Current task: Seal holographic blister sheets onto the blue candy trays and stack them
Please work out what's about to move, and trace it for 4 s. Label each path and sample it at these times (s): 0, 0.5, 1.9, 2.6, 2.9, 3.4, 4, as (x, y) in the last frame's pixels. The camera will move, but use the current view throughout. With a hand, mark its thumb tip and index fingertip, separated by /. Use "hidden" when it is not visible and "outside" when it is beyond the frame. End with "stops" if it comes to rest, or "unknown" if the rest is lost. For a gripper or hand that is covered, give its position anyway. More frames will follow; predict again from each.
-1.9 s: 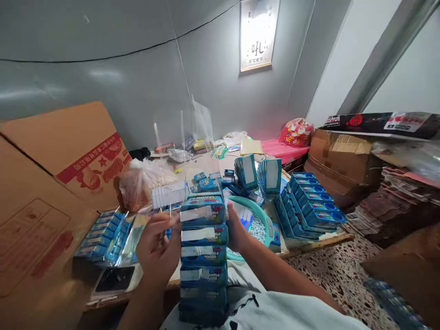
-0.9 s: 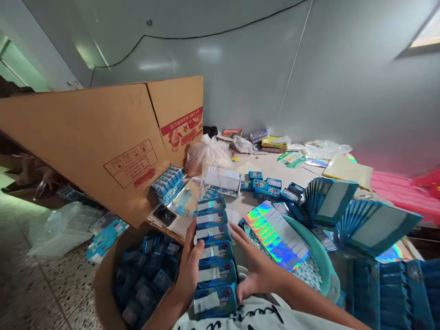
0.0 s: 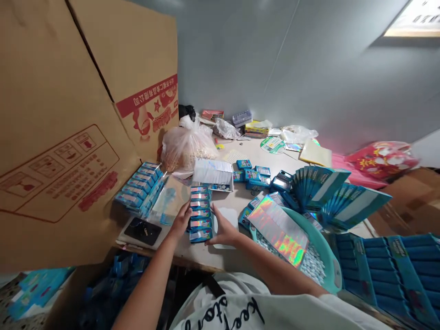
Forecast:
left hand: (192, 208)/(193, 200) (198, 240)/(192, 206) unknown
right hand: (207, 247)/(214, 203) (214, 245)/(206, 201) (194, 250)/(202, 211) (207, 242)/(205, 198) (207, 261)/(210, 213) (197, 251)/(209, 210) (202, 238)/(206, 221)

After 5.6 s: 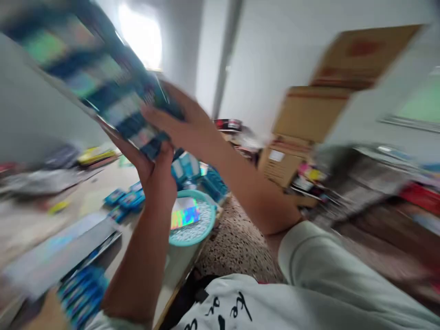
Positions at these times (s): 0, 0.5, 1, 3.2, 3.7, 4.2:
blue candy tray in clear sleeve: (96, 78) outside (379, 305) hidden hidden (261, 201)
left hand: (164, 146)/(96, 120) outside unknown
right hand: (170, 107)/(136, 121) outside (379, 302)/(369, 311) unknown

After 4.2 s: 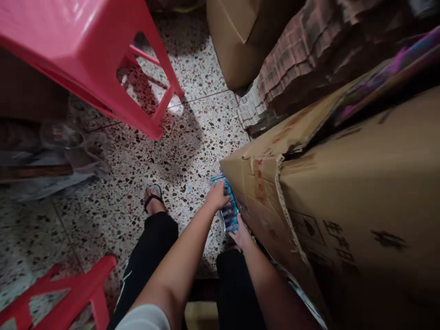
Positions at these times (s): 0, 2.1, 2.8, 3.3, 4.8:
blue candy tray in clear sleeve: (228, 207) hidden (203, 207) stops

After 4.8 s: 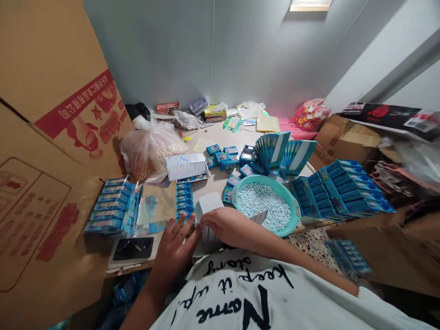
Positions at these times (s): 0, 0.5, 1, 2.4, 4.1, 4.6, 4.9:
holographic sticker sheet: (217, 234) (252, 203) (256, 209) (256, 209) (256, 209) (252, 209) (253, 211)
small holographic sticker strip: hidden (181, 227) (191, 223) (189, 215) hidden hidden hidden
left hand: (194, 238)/(201, 227) (185, 230)/(182, 229) (192, 222)/(187, 223) (185, 212)/(186, 213) unknown
right hand: (210, 223)/(205, 228) (260, 181)/(254, 182) (198, 221)/(198, 214) (194, 213)/(200, 214) (197, 213)/(203, 219) (258, 198)/(267, 196) (261, 197)/(265, 195)

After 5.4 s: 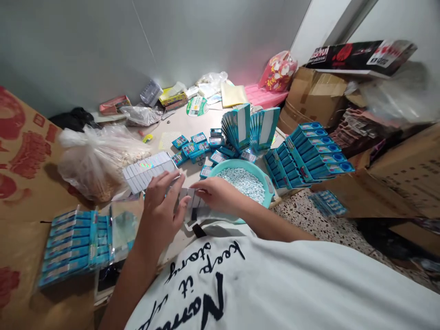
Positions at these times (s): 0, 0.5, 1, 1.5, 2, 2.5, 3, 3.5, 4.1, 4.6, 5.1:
holographic sticker sheet: (196, 205) (192, 208) (200, 206) (199, 214) (198, 212) (225, 201) (242, 192) stops
small holographic sticker strip: hidden hidden hidden hidden hidden (163, 234) (157, 236) (163, 227) (160, 222) stops
left hand: (185, 198)/(186, 180) (167, 206)/(173, 194) (180, 211)/(182, 197) (175, 219)/(183, 209) (178, 222)/(180, 219) (167, 236)/(163, 231) (154, 239)/(155, 235) (158, 226)/(160, 227) (159, 223)/(161, 223) (157, 221)/(160, 221) (154, 221)/(157, 223)
right hand: (198, 191)/(189, 191) (194, 194)/(182, 200) (206, 195)/(192, 201) (205, 207)/(199, 215) (206, 204)/(197, 211) (216, 182)/(209, 183) (183, 209)/(180, 199) (166, 224)/(165, 222) (160, 220)/(167, 218) stops

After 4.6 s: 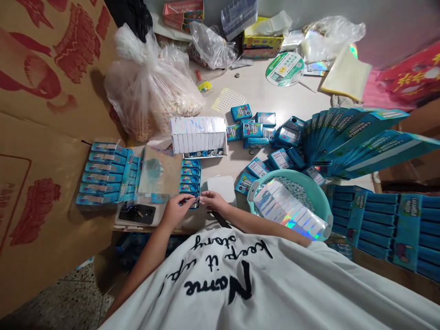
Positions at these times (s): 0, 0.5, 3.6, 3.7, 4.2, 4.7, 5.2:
holographic sticker sheet: (290, 211) (290, 211) (258, 264) (252, 245) (252, 227) (302, 243) (285, 244)
left hand: (193, 199)/(194, 198) (190, 197)/(190, 197) outside/(261, 283) outside/(261, 270) unknown
right hand: (199, 198)/(201, 196) (199, 197)/(202, 197) outside/(302, 289) (324, 324)/(273, 277) outside/(329, 258) (348, 272)/(331, 251) (396, 316)/(380, 304)

